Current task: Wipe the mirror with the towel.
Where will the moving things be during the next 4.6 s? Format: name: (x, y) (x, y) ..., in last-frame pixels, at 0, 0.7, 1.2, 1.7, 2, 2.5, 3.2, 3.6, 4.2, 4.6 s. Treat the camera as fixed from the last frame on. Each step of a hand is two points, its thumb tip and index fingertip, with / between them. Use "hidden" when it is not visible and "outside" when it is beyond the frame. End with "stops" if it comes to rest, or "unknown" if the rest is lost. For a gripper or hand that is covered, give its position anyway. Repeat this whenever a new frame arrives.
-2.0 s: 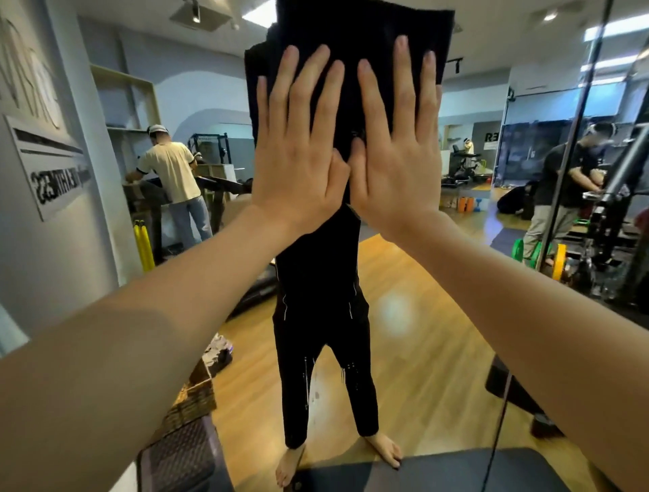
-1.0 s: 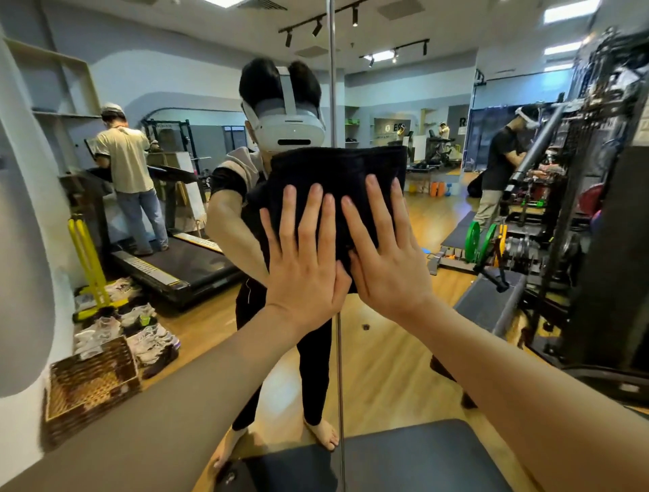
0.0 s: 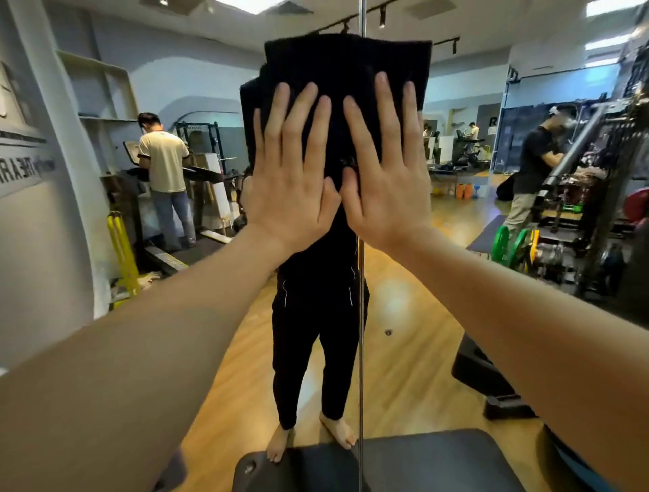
black folded towel: (337, 122) (275, 208) (95, 205) outside outside outside (11, 306) outside outside (73, 237)
left hand: (327, 176)/(313, 108) (263, 248)/(248, 187) (78, 251)/(47, 186) outside outside outside (18, 339)/outside outside outside (103, 280)/(53, 213)
right hand: (352, 168)/(361, 110) (274, 238)/(280, 182) (78, 245)/(77, 183) outside outside outside (15, 335)/(27, 287) outside outside (93, 260)/(73, 206)

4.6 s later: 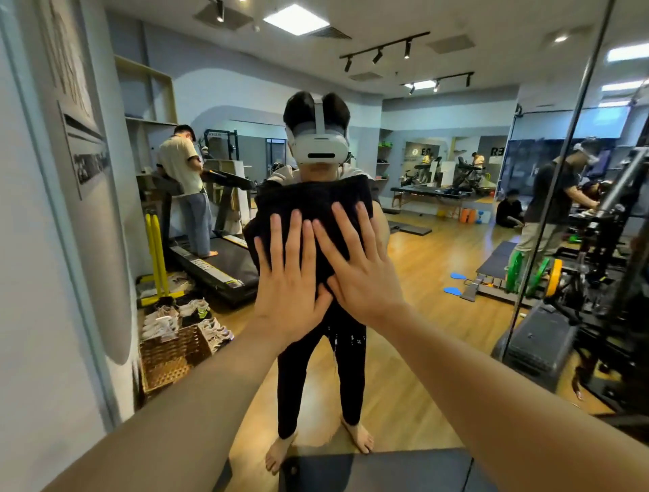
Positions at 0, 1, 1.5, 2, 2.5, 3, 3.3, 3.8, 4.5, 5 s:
black folded towel: (314, 238) (379, 297) (494, 167) (503, 228) (488, 313) (407, 307) (336, 305) (224, 297) (150, 296) (158, 340)
left hand: (328, 275)/(304, 218) (378, 333)/(373, 285) (489, 211)/(499, 147) (495, 279)/(498, 228) (482, 346)/(479, 308) (385, 338)/(389, 301) (316, 336)/(320, 299) (197, 333)/(195, 293) (135, 327)/(123, 290) (150, 375)/(132, 341)
right hand: (327, 258)/(324, 213) (383, 324)/(390, 285) (503, 192)/(519, 150) (508, 270)/(521, 230) (482, 341)/(495, 305) (384, 339)/(406, 299) (316, 337)/(338, 297) (197, 336)/(214, 290) (132, 333)/(145, 288) (146, 384)/(153, 341)

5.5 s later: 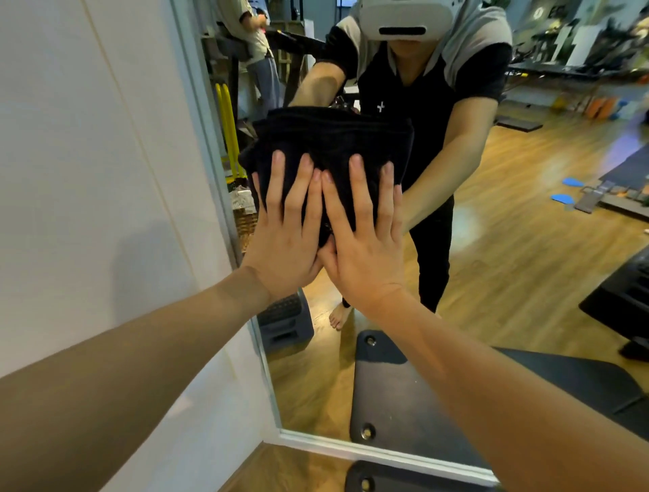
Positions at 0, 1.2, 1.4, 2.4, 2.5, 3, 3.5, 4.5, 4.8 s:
black folded towel: (329, 172) (429, 166) (488, 173) (509, 121) (546, 135) outside outside outside outside
left hand: (333, 225)/(311, 170) (430, 225)/(408, 161) (483, 237)/(475, 163) (497, 196)/(500, 111) (536, 214)/(551, 128) (624, 205)/outside outside outside outside
right hand: (327, 221)/(333, 174) (431, 219)/(444, 156) (499, 227)/(514, 156) (497, 171)/(543, 93) (543, 182)/(599, 108) outside outside outside outside

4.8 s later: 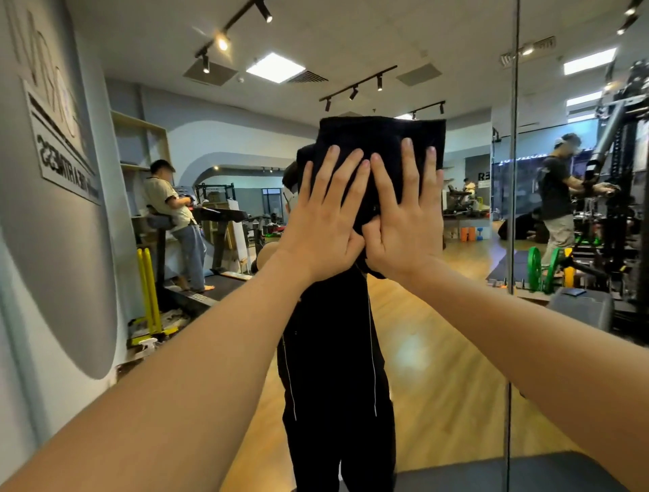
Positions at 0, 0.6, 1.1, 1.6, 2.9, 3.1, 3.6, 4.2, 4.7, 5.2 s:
black folded towel: (370, 183) (177, 183) (61, 189) (81, 282) (294, 322) (326, 249) (323, 191) (457, 266) (483, 207) (479, 345)
left hand: (360, 222)/(359, 165) (168, 217)/(153, 161) (49, 229)/(24, 171) (75, 322)/(55, 270) (309, 366)/(290, 313) (334, 279)/(319, 225) (322, 235)/(310, 178) (467, 313)/(458, 257) (493, 260)/(479, 207) (471, 393)/(467, 342)
right hand: (373, 212)/(382, 155) (166, 218)/(175, 152) (39, 232)/(43, 164) (62, 330)/(70, 268) (304, 353)/(305, 306) (332, 267)/(336, 217) (331, 228)/(334, 169) (466, 294)/(473, 246) (498, 243)/(505, 202) (479, 386)/(485, 338)

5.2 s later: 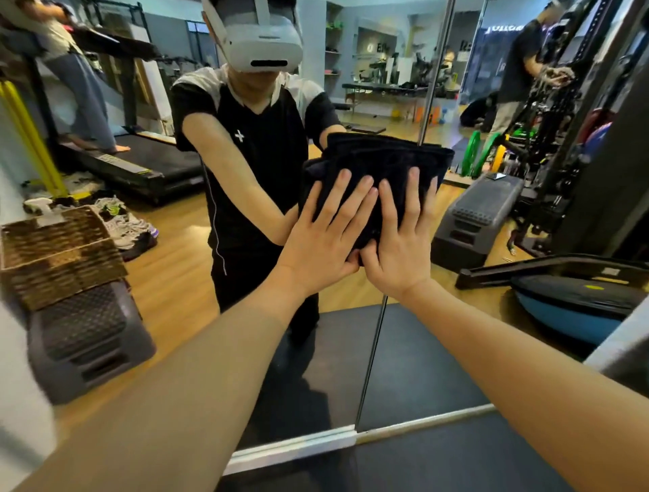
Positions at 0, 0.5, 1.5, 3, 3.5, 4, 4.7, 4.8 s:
black folded towel: (375, 190) (246, 193) outside outside outside (151, 344) (350, 149) (356, 145)
left hand: (359, 239)/(363, 185) (217, 240)/(205, 185) outside outside outside (174, 379)/(140, 341) (352, 206)/(345, 134) (358, 199)/(349, 131)
right hand: (367, 232)/(383, 182) (221, 236)/(230, 176) outside outside outside (170, 370)/(149, 348) (356, 174)/(370, 137) (361, 172)/(376, 134)

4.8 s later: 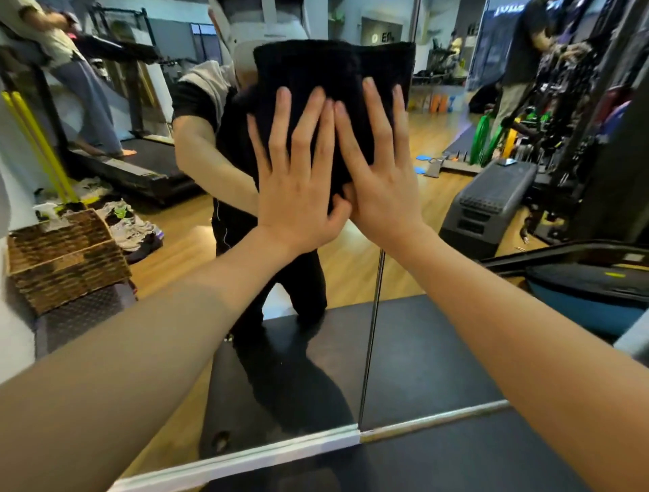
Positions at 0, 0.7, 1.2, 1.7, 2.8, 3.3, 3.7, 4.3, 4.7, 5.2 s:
black folded towel: (329, 120) (344, 282) (186, 301) outside (125, 373) (324, 336) (351, 335) (338, 363) (261, 378) (136, 404)
left hand: (335, 181)/(319, 103) (335, 311)/(338, 281) (173, 335)/(161, 301) outside (145, 402)/(119, 374) (326, 371)/(322, 343) (357, 365)/(347, 340) (324, 391)/(325, 370) (244, 407)/(244, 389) (134, 437)/(114, 414)
right hand: (337, 151)/(351, 106) (339, 312)/(352, 282) (177, 339)/(181, 302) outside (144, 399)/(123, 383) (350, 362)/(337, 341) (366, 363)/(365, 339) (336, 393)/(337, 366) (258, 410)/(254, 384) (133, 437)/(130, 411)

